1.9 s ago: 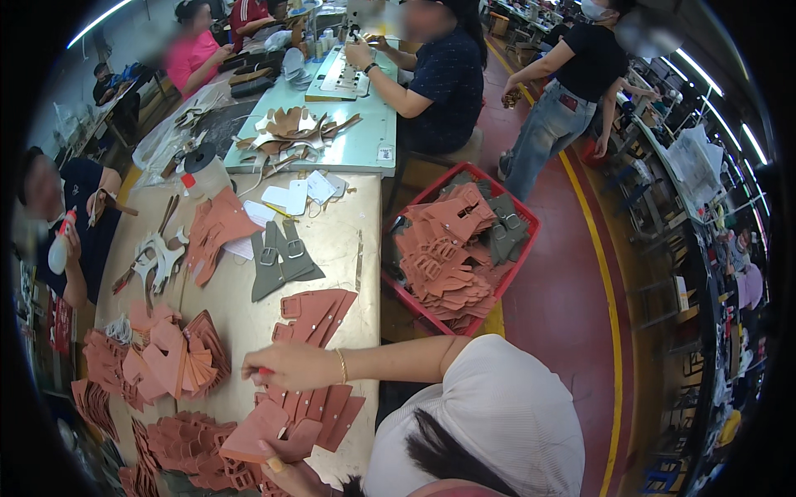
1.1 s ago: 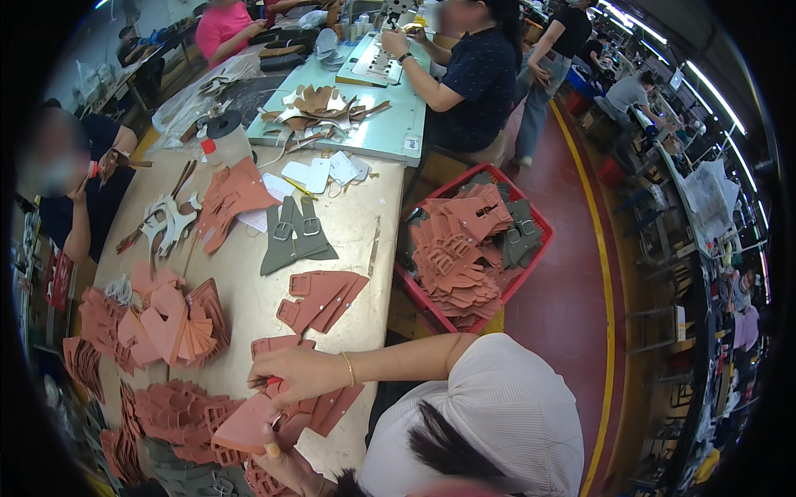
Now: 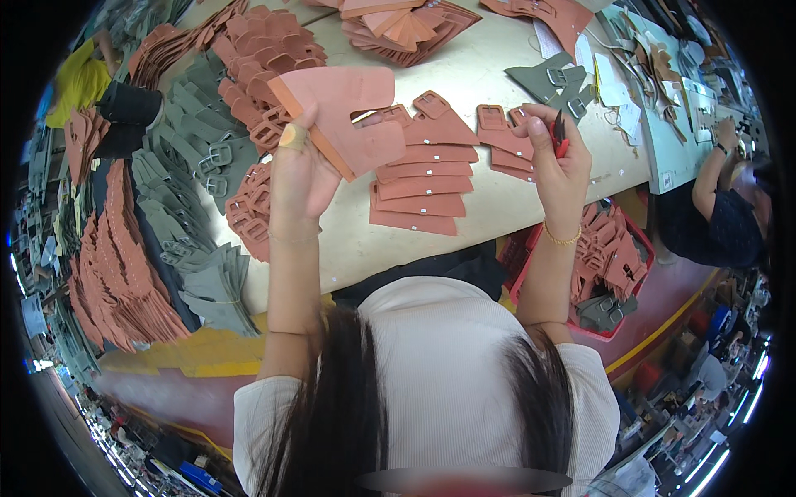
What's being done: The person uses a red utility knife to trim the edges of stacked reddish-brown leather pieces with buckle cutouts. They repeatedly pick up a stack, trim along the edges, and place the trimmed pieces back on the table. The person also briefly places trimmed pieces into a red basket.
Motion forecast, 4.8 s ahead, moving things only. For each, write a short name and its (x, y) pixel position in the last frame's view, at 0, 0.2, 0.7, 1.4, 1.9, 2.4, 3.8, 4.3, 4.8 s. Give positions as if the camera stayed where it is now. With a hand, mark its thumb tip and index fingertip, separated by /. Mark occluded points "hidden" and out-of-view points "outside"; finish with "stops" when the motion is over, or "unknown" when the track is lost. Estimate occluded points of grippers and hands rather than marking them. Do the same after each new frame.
red thread snips: (560, 134) (575, 138) (500, 146) (480, 162) (482, 161) (498, 147) (494, 139) (528, 122) (541, 131)
reddish-brown leather sandal upper: (342, 114) (353, 87) (409, 113) (419, 133) (422, 132) (422, 139) (421, 149) (382, 89) (394, 91)
left hand: (308, 106)/(339, 93) (335, 82)/(352, 68) (381, 90)/(415, 84) (390, 100)/(413, 102) (396, 98)/(416, 103) (398, 104)/(416, 115) (388, 119)/(406, 122) (363, 76)/(371, 78) (380, 77)/(386, 78)
right hand: (532, 116)/(527, 109) (546, 122)/(547, 110) (487, 164)/(490, 124) (478, 177)/(470, 146) (478, 174)/(469, 147) (491, 161)/(484, 130) (493, 158)/(482, 134) (517, 131)/(513, 111) (533, 134)/(529, 110)

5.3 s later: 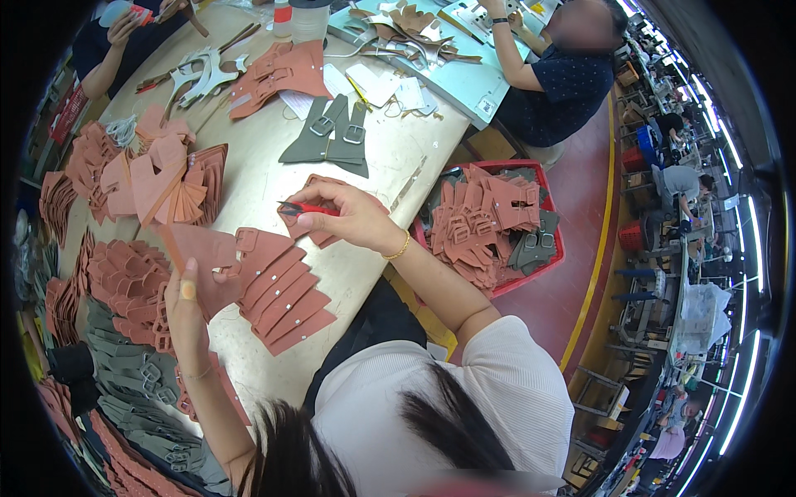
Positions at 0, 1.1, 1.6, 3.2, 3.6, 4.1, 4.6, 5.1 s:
red thread snips: (307, 210) (297, 215) (296, 214) (290, 220) (290, 219) (305, 208) (355, 166) (343, 182)
reddish-brown leather sandal upper: (206, 262) (211, 261) (211, 260) (216, 265) (216, 264) (203, 222) (156, 175) (156, 175)
reddish-brown leather sandal upper: (261, 250) (261, 250) (261, 250) (261, 250) (261, 250) (261, 250) (261, 250) (244, 244)
left hand: (192, 261)/(206, 254) (194, 261)/(209, 255) (196, 260)/(210, 253) (197, 262)/(217, 261) (200, 263)/(217, 262) (200, 244)/(203, 244) (284, 249)/(261, 225) (282, 261)/(244, 236)
right hand: (301, 221)/(293, 207) (295, 221)/(288, 211) (295, 220)/(288, 211) (288, 229)/(282, 220) (288, 229)/(282, 220) (305, 213)/(293, 200) (333, 184)/(341, 168) (335, 191)/(343, 178)

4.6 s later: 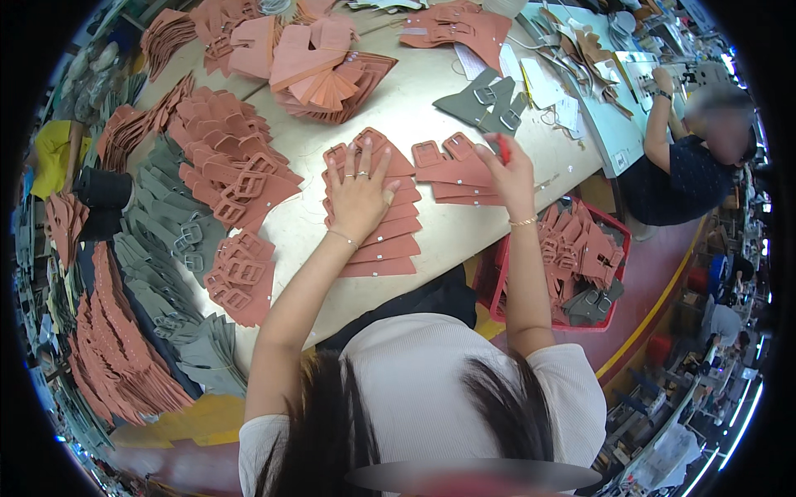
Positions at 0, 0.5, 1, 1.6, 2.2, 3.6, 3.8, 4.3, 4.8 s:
red thread snips: (504, 148) (485, 155) (438, 178) (416, 191) (416, 194) (381, 224) (375, 245) (385, 247) (424, 196)
reddish-brown leather sandal upper: (369, 157) (369, 159) (353, 193) (335, 205) (347, 206) (347, 198) (349, 193) (337, 191) (346, 193)
left hand: (397, 184)/(387, 150) (397, 194)/(373, 152) (349, 195)/(359, 166) (360, 210)/(340, 167) (374, 213)/(351, 170) (352, 193)/(351, 174) (358, 194)/(356, 171) (364, 202)/(350, 166) (385, 205)/(360, 177)
right hand: (479, 152)/(488, 142) (474, 159)/(485, 152) (410, 191)/(421, 169) (403, 204)/(413, 176) (408, 206)/(413, 181) (389, 212)/(384, 209) (383, 224)/(379, 223) (377, 239)/(378, 226) (421, 210)/(431, 181)

